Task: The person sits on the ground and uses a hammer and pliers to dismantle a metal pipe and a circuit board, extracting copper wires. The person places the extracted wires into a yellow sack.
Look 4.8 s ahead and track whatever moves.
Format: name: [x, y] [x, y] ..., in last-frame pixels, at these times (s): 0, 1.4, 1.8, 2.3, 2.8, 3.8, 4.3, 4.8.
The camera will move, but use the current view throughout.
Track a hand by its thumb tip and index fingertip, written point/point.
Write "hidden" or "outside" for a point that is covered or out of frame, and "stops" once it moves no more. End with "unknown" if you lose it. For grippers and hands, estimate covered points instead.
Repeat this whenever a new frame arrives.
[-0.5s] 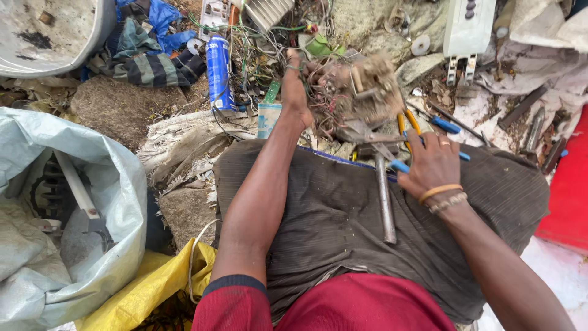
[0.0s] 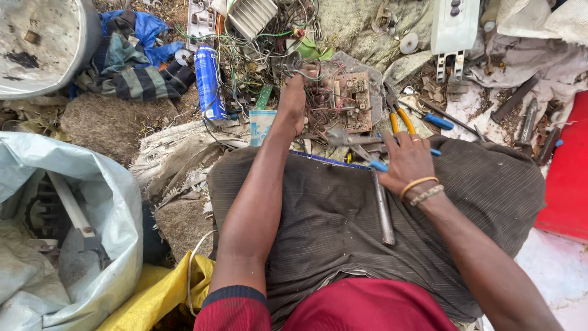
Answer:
blue-handled metal snips: [358, 144] [359, 126] [355, 122] [360, 123] [347, 132] [372, 129] [395, 107] [389, 102]
brown circuit board: [347, 101] [346, 78] [343, 76] [343, 79] [339, 77] [326, 88] stops
bundle of tangled wires: [311, 81] [320, 77] [318, 77] [317, 80] [308, 82] [251, 90] [165, 154] outside
left hand: [308, 72]/[311, 69] [340, 83]/[321, 60] [345, 84]/[329, 68] [320, 70]/[321, 68] [303, 63]/[308, 64] [232, 71]/[249, 62] [109, 163]/[144, 138] outside
right hand: [383, 167]/[388, 132] [374, 153]/[394, 119] [363, 144]/[379, 115] [378, 148]/[395, 112] [364, 157]/[376, 121] [389, 151]/[398, 118] [400, 132]/[423, 106] [395, 129]/[417, 110]

